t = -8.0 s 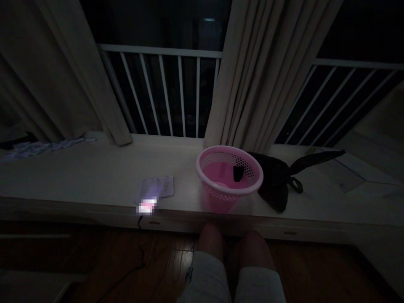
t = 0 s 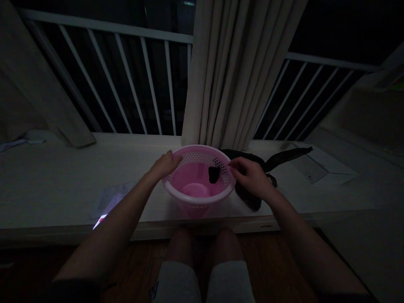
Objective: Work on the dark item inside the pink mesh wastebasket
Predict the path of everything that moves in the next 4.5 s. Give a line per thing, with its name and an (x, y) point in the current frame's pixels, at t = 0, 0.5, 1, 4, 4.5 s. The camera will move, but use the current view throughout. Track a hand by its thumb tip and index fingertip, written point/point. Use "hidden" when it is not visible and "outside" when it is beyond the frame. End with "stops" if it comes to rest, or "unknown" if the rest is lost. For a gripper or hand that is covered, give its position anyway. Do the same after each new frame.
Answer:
pink mesh wastebasket: (199, 180) (211, 179) (198, 181) (210, 195) (211, 195)
small black cloth: (214, 174) (222, 178) (209, 161) (190, 198) (189, 196)
left hand: (182, 156)/(174, 155) (185, 161)/(183, 156) (181, 148)/(179, 146) (208, 160)/(206, 155) (205, 162)/(207, 160)
right hand: (231, 168)/(226, 165) (222, 175)/(223, 175) (213, 166)/(204, 158) (182, 201)/(184, 194) (186, 198)/(187, 194)

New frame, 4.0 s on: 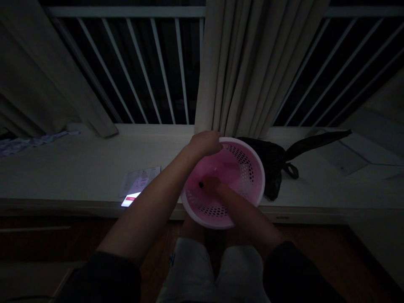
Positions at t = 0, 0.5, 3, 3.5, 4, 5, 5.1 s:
left hand: (221, 147)/(219, 141) (217, 148)/(220, 147) (226, 185)/(230, 178) unknown

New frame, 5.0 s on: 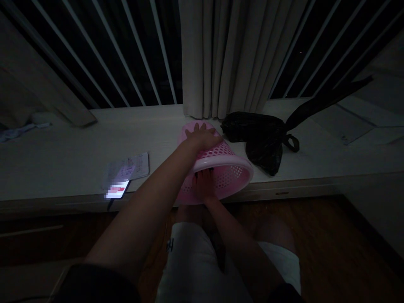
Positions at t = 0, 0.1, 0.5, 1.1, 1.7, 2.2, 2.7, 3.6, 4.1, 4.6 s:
small black cloth: (202, 173) (200, 173) (198, 173) (192, 176) (193, 177) (199, 178) (198, 178) (200, 173) stops
white sheet of paper: (127, 169) (127, 169) (127, 169) (127, 169) (127, 169) (127, 169) (127, 169) (127, 169) (120, 173) (113, 176)
right hand: (194, 177)/(195, 171) (191, 177)/(191, 172) (190, 180)/(190, 174) (187, 183)/(186, 176) (184, 183)/(186, 175) (190, 187)/(193, 180) (190, 187)/(192, 181) (195, 181)/(195, 175) stops

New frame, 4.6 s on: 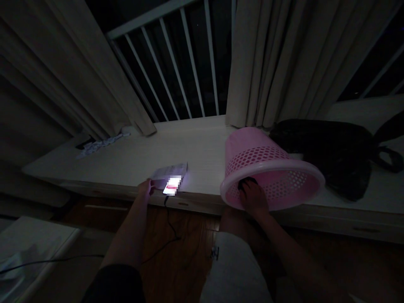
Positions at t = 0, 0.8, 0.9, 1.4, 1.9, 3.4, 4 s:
pink mesh wastebasket: (266, 170) (259, 169) (254, 169) (262, 175) (258, 175) (251, 168) (254, 169)
small black cloth: (247, 183) (246, 183) (245, 183) (246, 184) hidden (238, 176) (239, 176)
white sheet of paper: (169, 176) (176, 172) stops
left hand: (153, 180)/(154, 182) (160, 160)/(160, 170) (177, 146)/(178, 157) (293, 182)/(297, 164) (268, 171)/(277, 165) (232, 165)/(240, 154) (232, 165)/(237, 153)
right hand: (242, 190)/(242, 184) (240, 190)/(241, 184) (240, 190)/(240, 184) (242, 188)/(240, 187) (229, 180)/(227, 172) (232, 184)/(231, 178) (231, 184)/(232, 178)

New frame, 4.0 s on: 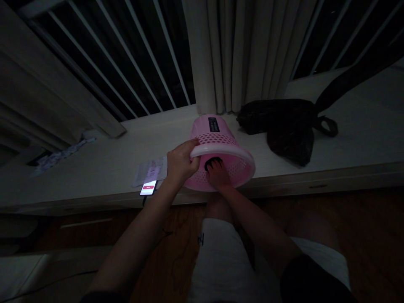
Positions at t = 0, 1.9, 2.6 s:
pink mesh wastebasket: (217, 154) (229, 152) (229, 152)
white sheet of paper: (150, 171) (131, 182) (114, 165)
left hand: (196, 154)/(199, 142) (118, 197)/(116, 195) (111, 185)/(109, 183)

